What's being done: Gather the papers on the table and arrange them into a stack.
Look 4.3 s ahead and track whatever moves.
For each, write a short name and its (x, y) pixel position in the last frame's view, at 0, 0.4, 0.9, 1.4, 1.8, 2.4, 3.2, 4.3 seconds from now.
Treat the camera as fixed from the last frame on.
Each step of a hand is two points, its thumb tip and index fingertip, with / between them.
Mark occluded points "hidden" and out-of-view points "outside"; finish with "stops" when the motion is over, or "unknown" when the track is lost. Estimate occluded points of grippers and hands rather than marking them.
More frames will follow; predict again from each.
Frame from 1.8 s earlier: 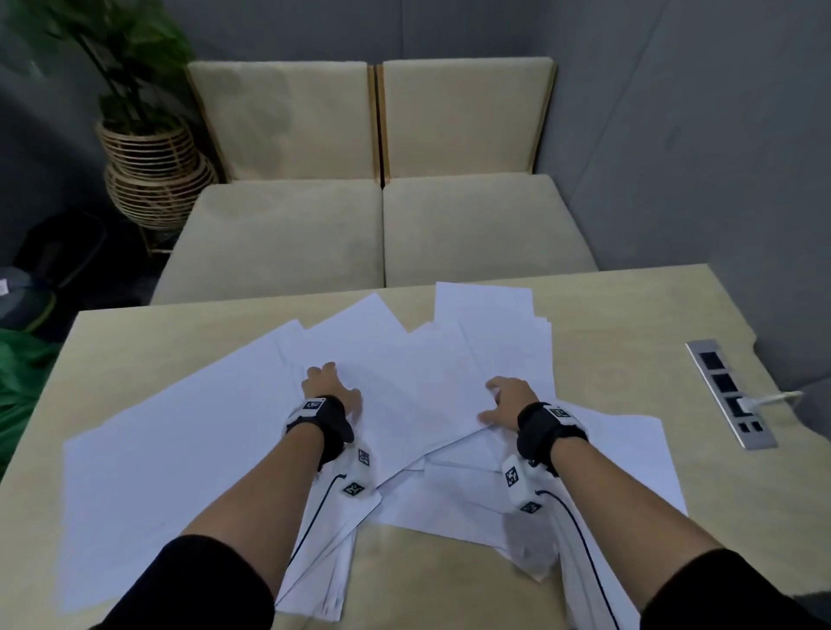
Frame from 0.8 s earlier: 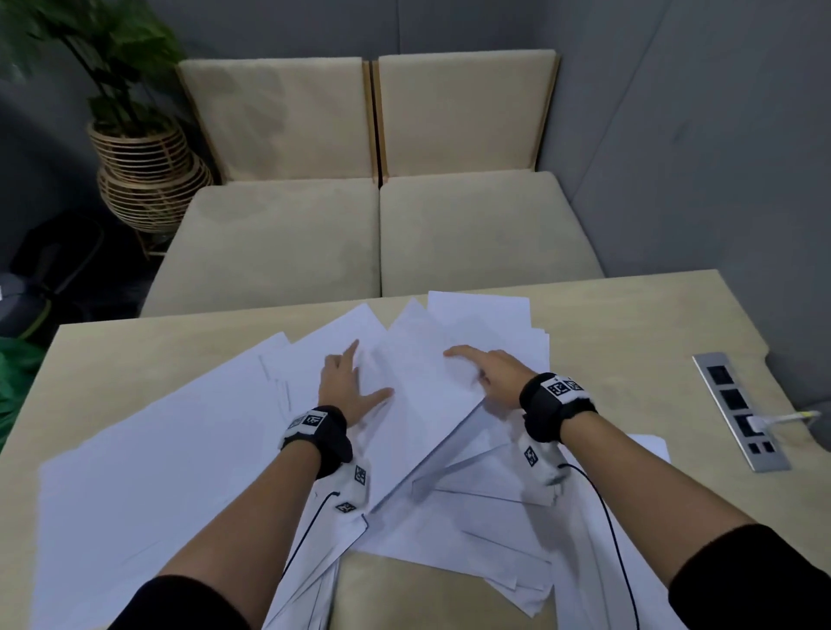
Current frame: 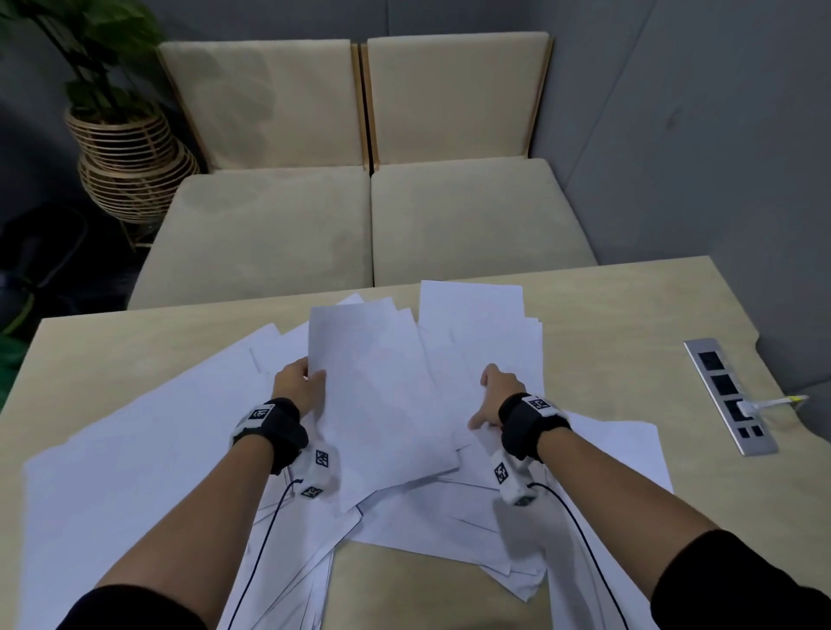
stack of white paper: (377, 396) (360, 391) (345, 365) (381, 396) (426, 394) (431, 348) (430, 292) (368, 389)
white paper sheets: (493, 370) (493, 370) (493, 370) (493, 370) hidden hidden hidden (475, 391)
left hand: (325, 368)/(324, 374) (303, 375)/(305, 381) (284, 345)/(298, 337) (329, 352)/(331, 355) (388, 353)/(386, 355) (396, 315)/(395, 312) (391, 314)/(376, 299) (318, 376)/(320, 381)
right hand: (469, 427)/(485, 390) (484, 416)/(492, 399) (514, 377)/(510, 375) (498, 344)/(488, 357) (452, 379)/(455, 369) (465, 339)/(464, 323) (462, 317)/(478, 296) (519, 393)/(533, 373)

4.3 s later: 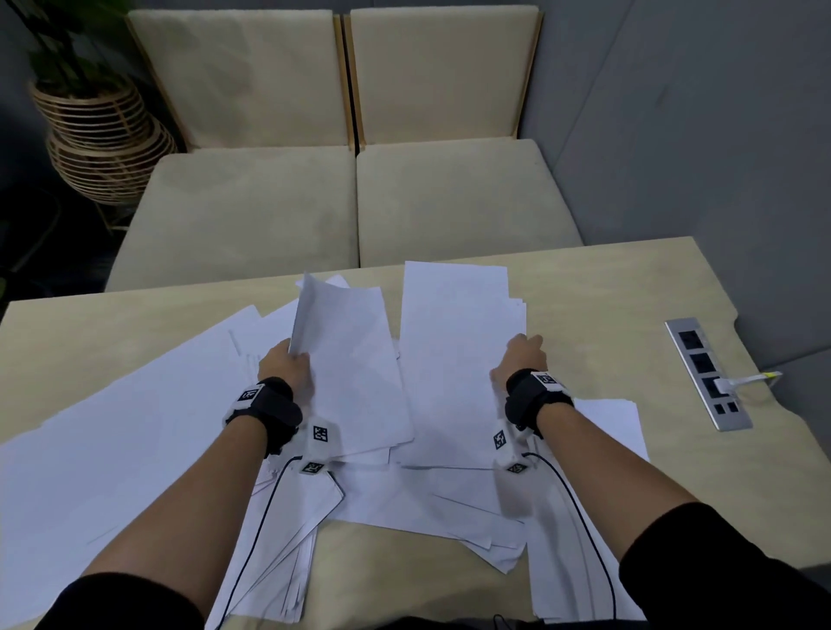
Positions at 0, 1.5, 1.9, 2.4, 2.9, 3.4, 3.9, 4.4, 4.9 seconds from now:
stack of white paper: (351, 370) (354, 381) (382, 391) (367, 364) (368, 358) (344, 367) (384, 386) (378, 370) (379, 369)
white paper sheets: (457, 370) (422, 322) hidden hidden hidden hidden hidden hidden hidden
white paper sheet: hidden hidden (455, 348) (455, 348) (460, 362) (441, 313) hidden hidden hidden
left hand: (300, 358)/(302, 363) (317, 365)/(319, 339) (350, 359)/(341, 358) (317, 354)/(318, 342) (320, 350)/(324, 341) (287, 364)/(297, 345) (314, 336)/(328, 344) (324, 363)/(324, 344) (325, 363)/(326, 344)
right hand: (502, 373)/(516, 353) (474, 282)/(466, 282) (444, 369)/(423, 362) (491, 363)/(521, 340) (495, 362)/(524, 329) (514, 277)/(501, 260) (450, 348)/(433, 339) (489, 348)/(519, 330) (484, 351)/(508, 346)

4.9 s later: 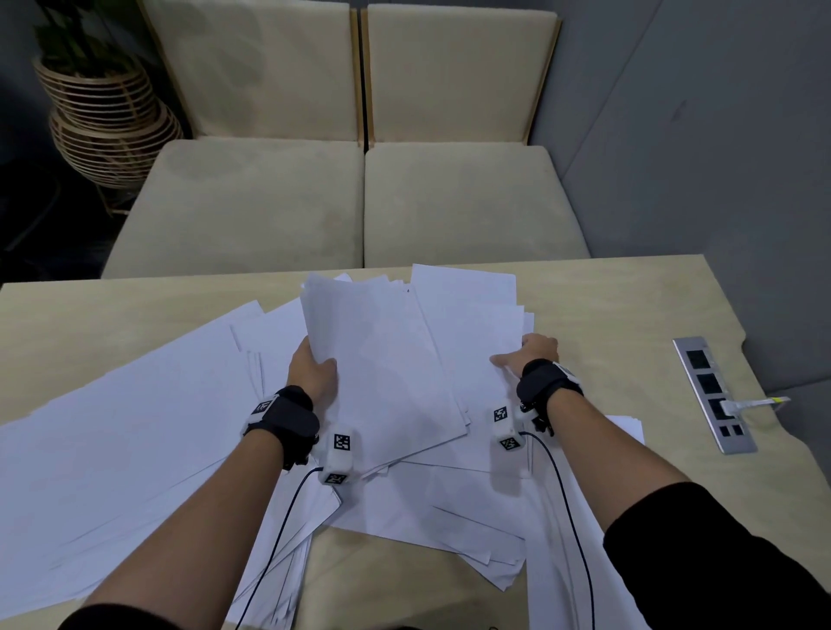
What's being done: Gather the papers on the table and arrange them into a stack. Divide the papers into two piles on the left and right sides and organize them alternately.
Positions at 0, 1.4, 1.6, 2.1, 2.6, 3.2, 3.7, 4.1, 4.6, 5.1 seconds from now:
stack of white paper: (383, 373) (392, 399) (394, 356) (400, 273) (410, 289) (363, 353) (371, 365) (378, 363) (378, 361) (362, 358)
white paper sheets with handwriting: hidden (465, 380) (465, 380) (465, 380) (465, 380) (465, 380) (465, 380) (473, 379) (475, 386) (478, 353)
left hand: (328, 365)/(330, 345) (351, 366)/(344, 343) (352, 330)/(344, 317) (360, 283)/(341, 263) (378, 304)/(362, 291) (333, 340)/(325, 335) (334, 355)/(326, 351) (340, 352)/(332, 351) (340, 347)/(329, 344) (322, 348)/(318, 347)
right hand: (490, 360)/(515, 357) (441, 352)/(449, 334) (436, 351)/(448, 332) (447, 306)/(443, 287) (444, 310)/(446, 292) (499, 355)/(515, 310) (498, 358)/(516, 320) (498, 357)/(513, 311) (496, 338)/(513, 316) (507, 352)/(508, 336)

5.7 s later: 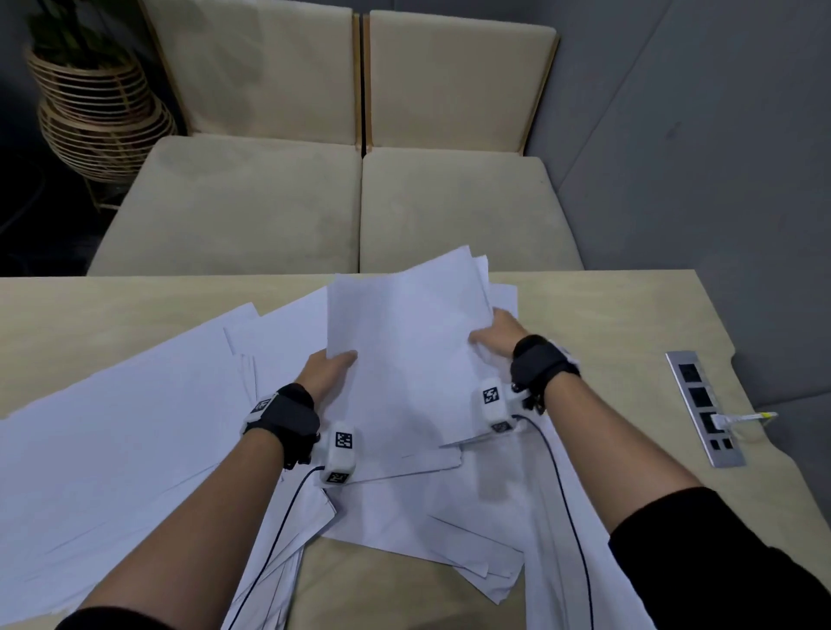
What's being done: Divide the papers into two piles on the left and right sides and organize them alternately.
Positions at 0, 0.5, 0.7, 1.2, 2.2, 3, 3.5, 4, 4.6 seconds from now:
stack of white paper: (383, 383) (398, 363) (404, 334) (416, 277) (385, 387) (390, 394) (389, 394) (400, 394) (435, 433)
white paper sheet: (464, 295) (464, 295) (464, 295) (464, 295) (464, 295) (487, 340) (515, 314) (421, 385) hidden
left hand: (355, 353)/(355, 355) (374, 355)/(367, 345) (371, 338)/(368, 328) (375, 298)/(361, 277) (352, 353)/(340, 350) (349, 361)/(336, 356) (350, 360)/(336, 357) (351, 344)/(349, 355) (405, 406)/(396, 394)
right hand: (470, 338)/(470, 324) (424, 365)/(447, 337) (436, 348)/(438, 337) (464, 299)/(479, 267) (480, 356)/(515, 337) (530, 332)/(535, 342) (571, 280)/(567, 295) (480, 357)/(479, 351) (562, 431)/(605, 408)

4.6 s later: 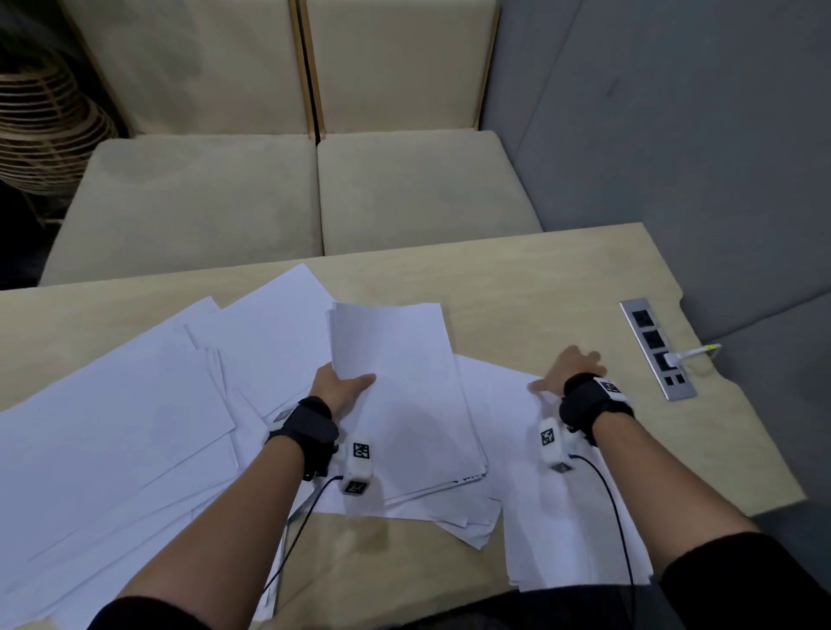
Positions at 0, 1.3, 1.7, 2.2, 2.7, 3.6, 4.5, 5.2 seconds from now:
stack of white paper: (405, 400) (418, 421) (418, 421) (400, 438) (425, 427) stops
white paper sheet: (571, 487) (565, 484) (568, 474) (459, 419) hidden hidden hidden hidden
white paper sheet: hidden hidden hidden (578, 546) (578, 546) (545, 484) hidden hidden
white paper sheet: hidden hidden hidden hidden hidden (575, 542) (572, 510) (570, 447)
left hand: (373, 378)/(364, 368) (387, 396)/(373, 389) (384, 397)/(373, 389) (371, 357)/(381, 375) (385, 401)/(378, 392) (377, 390)/(379, 387) stops
right hand: (529, 386)/(567, 360) (598, 400)/(601, 411) (596, 393)/(600, 390) (484, 338)/(474, 339) (556, 413)/(597, 393) (500, 360)/(491, 366) (554, 436)/(619, 412) (594, 344)/(591, 348)

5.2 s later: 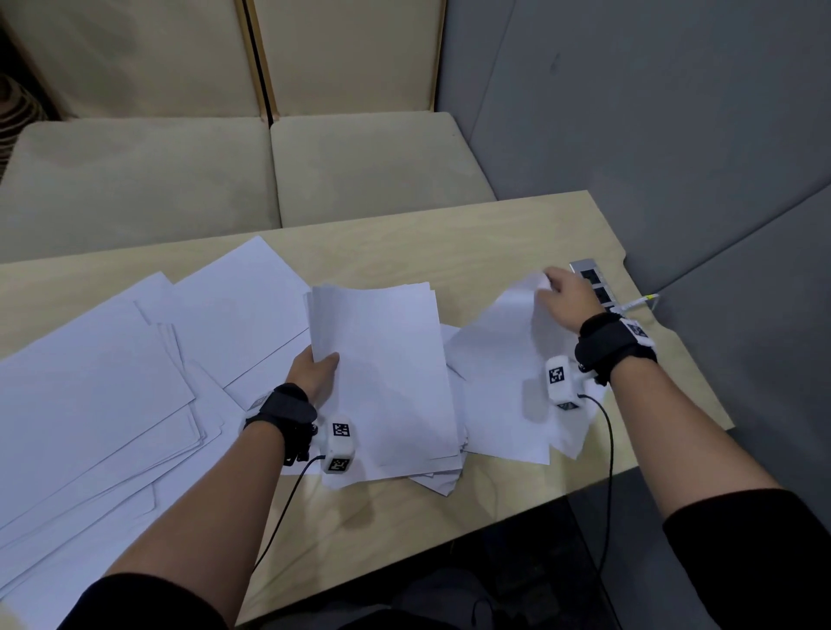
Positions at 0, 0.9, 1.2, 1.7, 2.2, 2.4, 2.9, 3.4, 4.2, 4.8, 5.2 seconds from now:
stack of white paper: (386, 383) (389, 381) (389, 361) (367, 245) (352, 246) (343, 259) (287, 350) (297, 388) stops
white paper sheet: (517, 370) (396, 369) hidden hidden hidden hidden hidden hidden hidden hidden hidden
white paper sheet: hidden (468, 398) (468, 398) (468, 398) (468, 398) (468, 398) (468, 398) (461, 391) (407, 405) (427, 397) (372, 310)
left hand: (336, 356)/(338, 349) (340, 331)/(345, 342) (343, 344)/(345, 340) (317, 266)/(313, 251) (302, 260)/(295, 252) (303, 286)/(299, 285) (242, 341)/(241, 355) (238, 392)/(240, 399) (237, 392)/(237, 395) stops
right hand: (543, 293)/(539, 296) (447, 303)/(447, 292) (432, 339)/(457, 313) (422, 259)/(416, 229) (413, 254)/(406, 239) (385, 279)/(387, 254) (416, 354)/(422, 325) (421, 369)/(431, 326) (433, 358)/(440, 312) (437, 357)/(448, 343) (447, 244)/(436, 240)

